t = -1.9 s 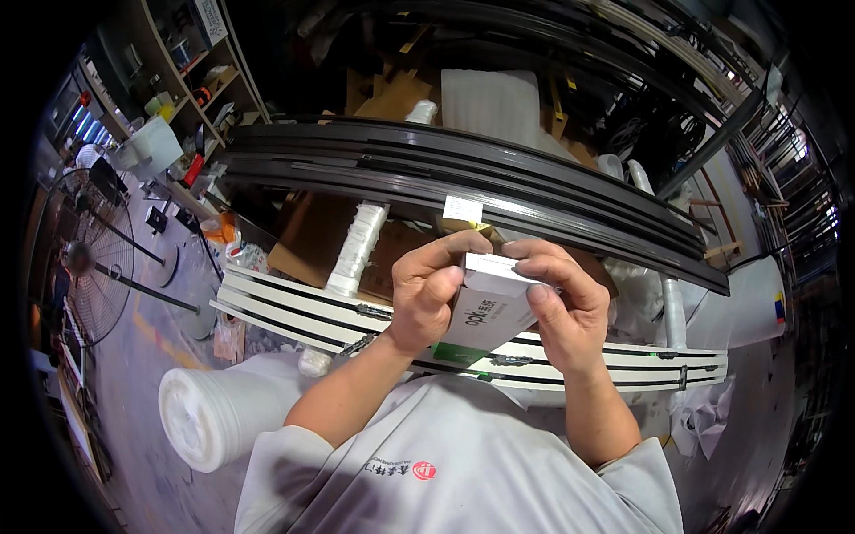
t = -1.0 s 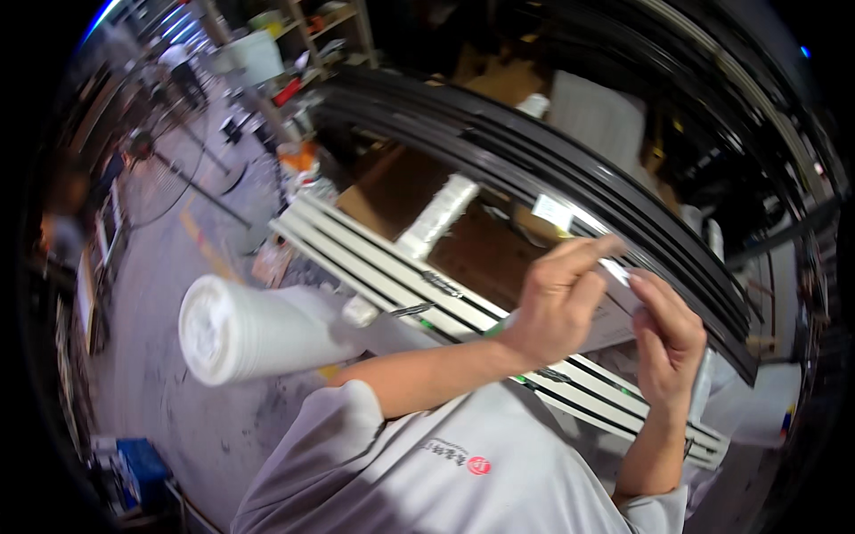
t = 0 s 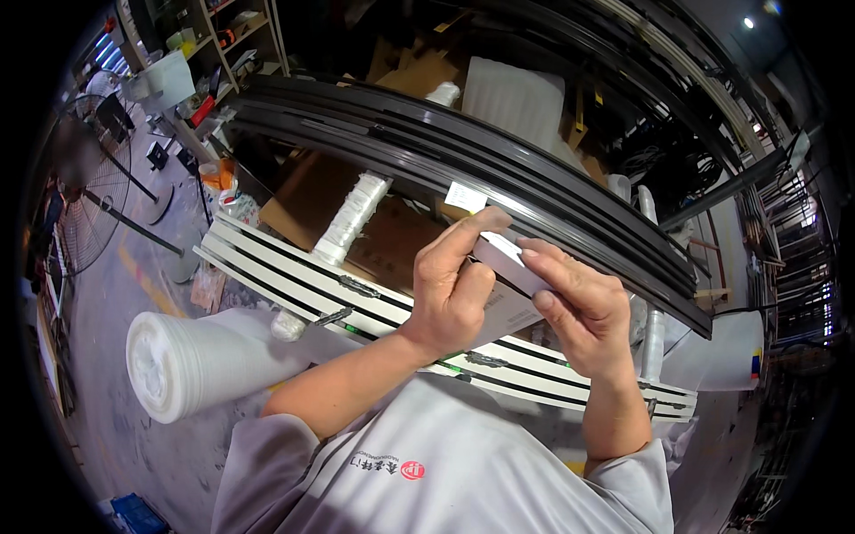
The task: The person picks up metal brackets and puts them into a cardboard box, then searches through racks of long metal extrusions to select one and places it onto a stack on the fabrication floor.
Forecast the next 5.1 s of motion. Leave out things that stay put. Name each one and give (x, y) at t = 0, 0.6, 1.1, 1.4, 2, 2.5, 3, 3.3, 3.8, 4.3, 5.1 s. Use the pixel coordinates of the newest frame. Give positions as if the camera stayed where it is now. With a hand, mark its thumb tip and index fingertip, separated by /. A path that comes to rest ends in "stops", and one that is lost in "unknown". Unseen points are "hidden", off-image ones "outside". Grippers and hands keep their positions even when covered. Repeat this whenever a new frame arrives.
white and green carton: (501, 300) (506, 311) (518, 318) (508, 312) (516, 292) (501, 351) (567, 216) (570, 213) (563, 210) stops
bundle of white rails with black stripes: (461, 350) (461, 350) (461, 350) (461, 350) (461, 350) (461, 350) (461, 350) (461, 350) (361, 310) (333, 304) (337, 302)
left hand: (474, 265)/(499, 223) (481, 256)/(498, 231) (504, 273)/(503, 258) (498, 266)/(500, 244) (432, 270)/(431, 245) (402, 333)/(395, 342) (514, 180)/(504, 178) (511, 194)/(504, 188) (193, 266)/(191, 262) (208, 266)/(208, 267) (214, 241)/(218, 237)
right hand: (531, 302)/(525, 259) (540, 323)/(543, 276) (538, 305)/(536, 260) (527, 302)/(531, 252) (569, 297)/(582, 253) (588, 347)/(588, 338) (613, 251)/(616, 251) (604, 260)/(616, 251) (428, 327)/(446, 317) (428, 322)/(452, 320) (422, 330)/(451, 319)

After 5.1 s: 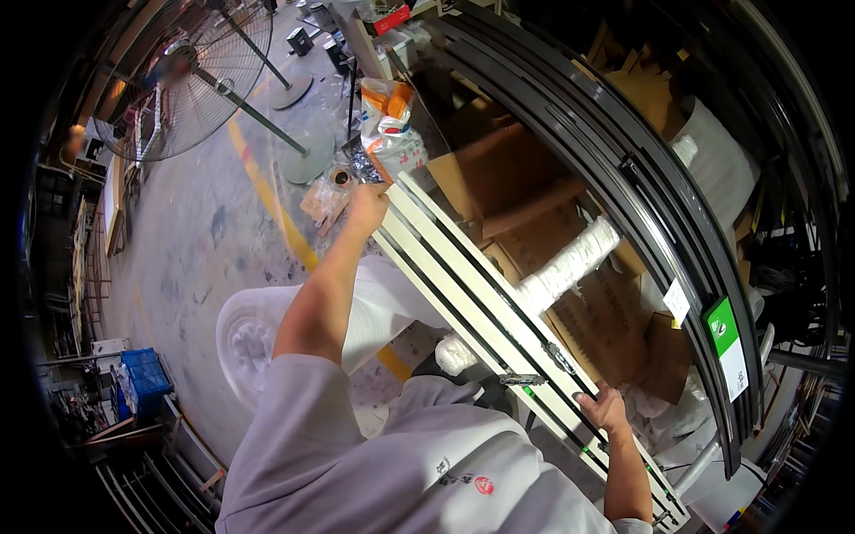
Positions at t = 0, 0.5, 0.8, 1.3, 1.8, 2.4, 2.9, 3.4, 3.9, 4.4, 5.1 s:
bundle of white rails with black stripes: (534, 363) (547, 367) (566, 383) (528, 383) (536, 357) (495, 380) stops
white foam wrap roll: (274, 334) (274, 334) (274, 334) (274, 334) (274, 334) (299, 333) (311, 348) (309, 340) (314, 368) stops
printed paper slip: hidden hidden hidden hidden hidden hidden hidden hidden hidden outside (182, 288)
left hand: (383, 195)/(389, 189) (393, 177)/(389, 177) (387, 174)/(382, 177) (387, 173)/(384, 160) (495, 291)/(501, 273) (266, 395)/(255, 384) (261, 411)/(252, 398) (187, 325)/(189, 322) (206, 230)/(212, 230) (217, 221)/(220, 225) (183, 280)/(184, 292)
right hand: (577, 398)/(597, 390) (589, 394)/(593, 393) (585, 393)/(588, 393) (633, 363)/(625, 361) (555, 416)/(590, 401) (578, 406)/(608, 390) (331, 409)/(336, 387) (256, 330)/(266, 298) outside outside (170, 295)/(165, 290)

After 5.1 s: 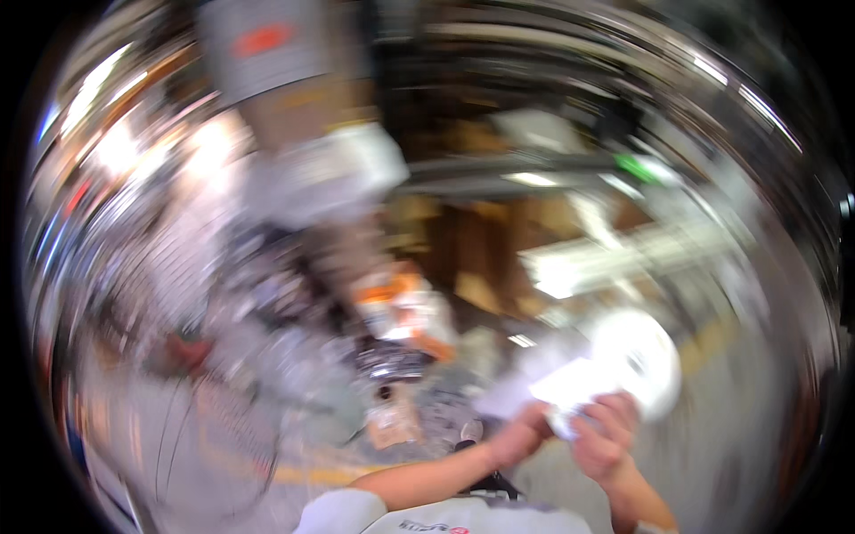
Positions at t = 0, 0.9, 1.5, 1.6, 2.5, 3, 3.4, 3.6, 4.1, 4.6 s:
printed paper slip: (574, 394) (772, 455) hidden hidden hidden hidden hidden hidden hidden hidden
left hand: (554, 417)/(568, 414) (765, 452)/(762, 458) (800, 436)/(798, 438) (800, 436)/(799, 439) unknown
right hand: (575, 424)/(578, 413) (777, 460)/(773, 462) unknown

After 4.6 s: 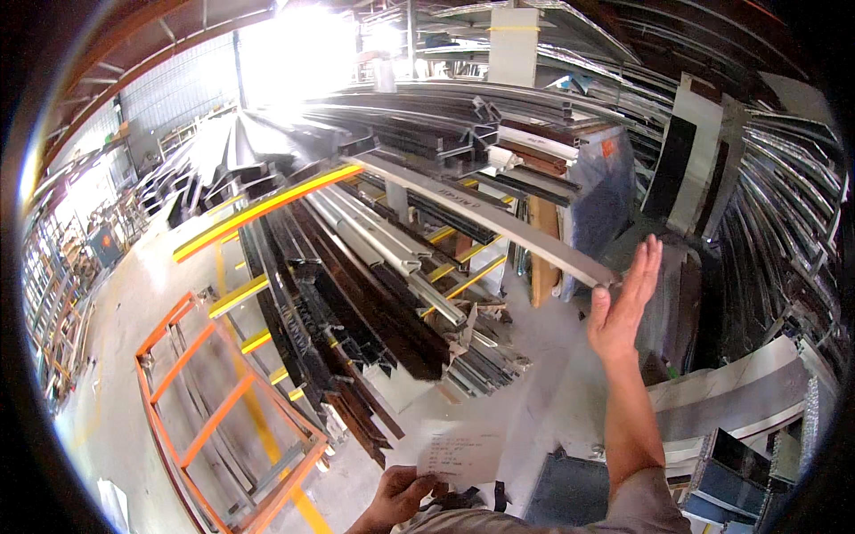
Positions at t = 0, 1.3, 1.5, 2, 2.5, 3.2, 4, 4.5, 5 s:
printed paper slip: (461, 454) (556, 332) (571, 317) (570, 268) (589, 240) (582, 232) (576, 217) (576, 234) (564, 335)
left hand: (432, 477)/(443, 486) (532, 350)/(533, 360) (558, 332)/(562, 345) (558, 282)/(562, 290) (579, 253)/(584, 260) (572, 246)/(573, 250) (583, 237)/(579, 255) (588, 260)/(591, 278) (566, 381)/(566, 389)
right hand: (602, 288)/(647, 244) (581, 227)/(587, 201) (631, 170)/(638, 159) (625, 138)/(629, 130) (606, 107)/(595, 114) (607, 112)/(603, 117) unknown

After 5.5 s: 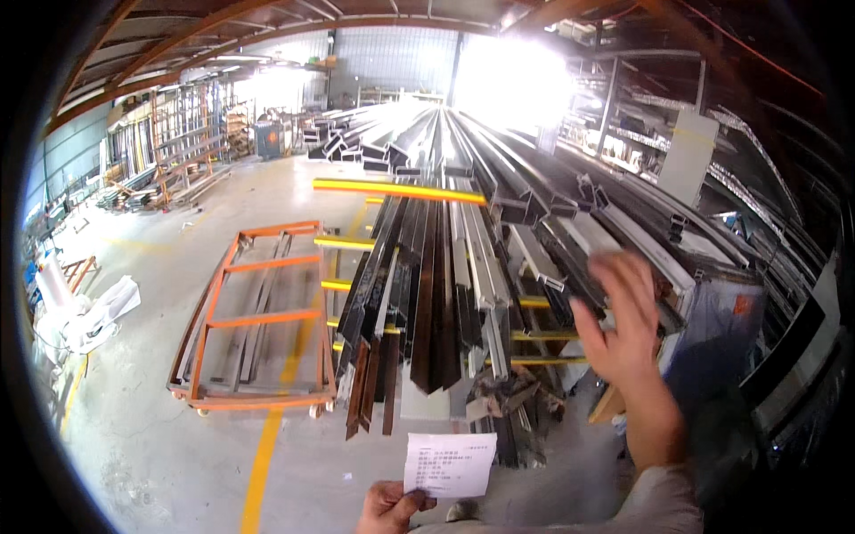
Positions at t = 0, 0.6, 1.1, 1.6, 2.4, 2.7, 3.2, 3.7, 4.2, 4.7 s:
printed paper slip: (450, 465) (425, 446) (446, 429) (486, 428) (546, 421) (576, 399) (586, 382) (584, 382) (615, 404) (633, 397)
beige extrusion with black strip: hidden hidden hidden hidden hidden hidden (599, 246) (602, 241) (662, 302) (671, 314)
beige channel extrusion: hidden hidden hidden hidden hidden hidden (587, 246) (592, 245) (656, 314) (665, 329)
stack of dark rectangular tubes: (661, 220) (661, 220) (661, 220) (661, 220) (609, 226) (632, 236) (670, 246) (670, 256) (671, 228) (660, 211)
left hand: (420, 495)/(428, 509) (398, 468)/(407, 478) (429, 449)/(422, 469) (466, 443)/(457, 462) (523, 429)/(526, 442) (552, 409)/(556, 409) (561, 390)/(563, 397) (557, 388)/(564, 392) (590, 403)/(592, 417) (609, 394)/(617, 403)
right hand: (582, 303)/(597, 267) (582, 243)/(598, 210) (632, 288)/(645, 273) (645, 285)/(655, 271) (613, 263)/(619, 254) (604, 282)/(606, 273) (615, 285)/(624, 252) (629, 300)/(623, 269) (697, 379)/(697, 365) (654, 420)/(652, 413)

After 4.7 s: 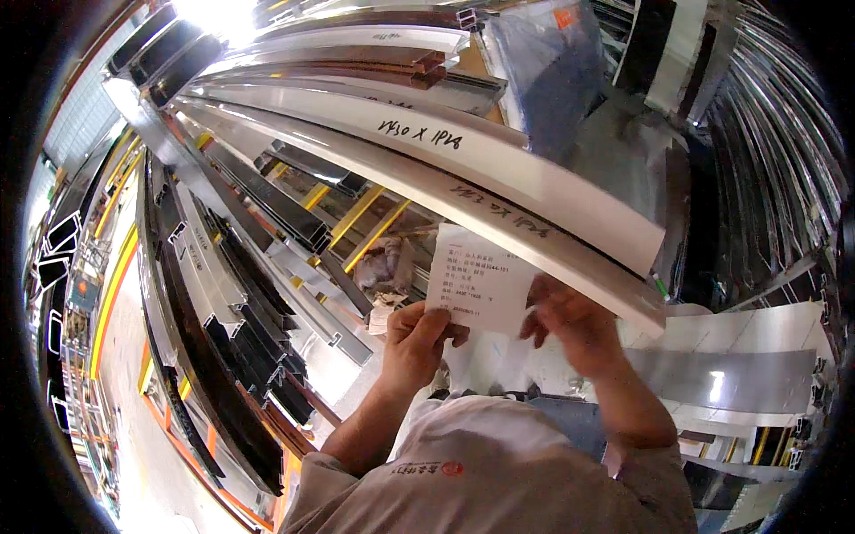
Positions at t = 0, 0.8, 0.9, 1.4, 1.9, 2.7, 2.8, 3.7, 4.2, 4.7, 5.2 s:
printed paper slip: (481, 283) (487, 274) (494, 272) hidden hidden hidden hidden (561, 111) (505, 223) (527, 215) (528, 211)
beige extrusion with black strip: (427, 138) (427, 138) (427, 138) (440, 137) (442, 73) (402, 109) (398, 119) (396, 106) (381, 217) (407, 203) (411, 187)
beige channel extrusion: (427, 187) (427, 187) (427, 187) (435, 182) (412, 172) (406, 173) (385, 170) (365, 135) (323, 239) (364, 227) (365, 215)
narrow beige extrusion: (421, 109) (421, 109) (421, 109) (421, 109) (421, 109) hidden hidden hidden (405, 112) (436, 79) hidden
left hand: (438, 312)/(461, 314) (418, 275)/(443, 261) (443, 277)/(466, 264) (435, 185)/(462, 162) (423, 192)/(455, 166) (452, 201)/(462, 150) (462, 200)/(471, 147) (497, 181)/(489, 124) (375, 283)/(434, 232) (424, 250)/(473, 225) (434, 248)/(478, 218)
right hand: (541, 304)/(532, 282) (521, 285)/(518, 274) (521, 290)/(520, 272) (629, 254)/(634, 214) (682, 160)/(674, 129) (654, 217)/(647, 185) (606, 297)/(636, 197) (638, 349)/(671, 229) (481, 134)/(517, 116) (477, 92)/(499, 126) (362, 94)/(382, 84)

